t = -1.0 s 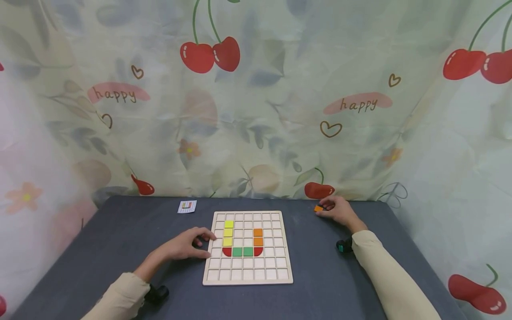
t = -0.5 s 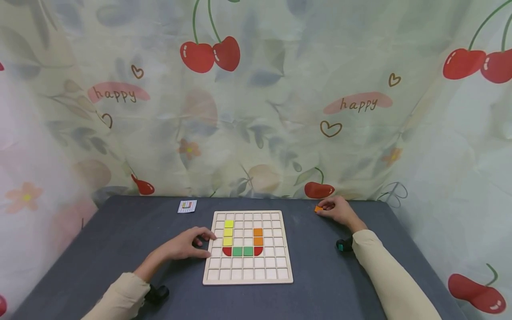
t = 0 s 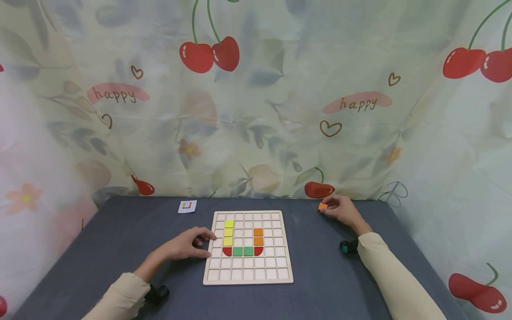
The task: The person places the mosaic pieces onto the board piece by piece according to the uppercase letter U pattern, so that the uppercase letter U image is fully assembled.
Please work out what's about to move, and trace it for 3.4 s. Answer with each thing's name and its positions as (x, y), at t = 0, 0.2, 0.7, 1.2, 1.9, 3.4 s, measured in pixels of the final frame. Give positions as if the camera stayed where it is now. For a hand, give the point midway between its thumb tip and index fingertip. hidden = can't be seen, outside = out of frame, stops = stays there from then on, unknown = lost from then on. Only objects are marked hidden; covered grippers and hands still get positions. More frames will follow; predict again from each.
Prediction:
orange square mosaic tile: (322, 206) (323, 208) (318, 210) (302, 215) (279, 217) (257, 221)
right hand: (319, 206) (320, 206) (316, 208) (300, 212) (278, 213) (256, 218)

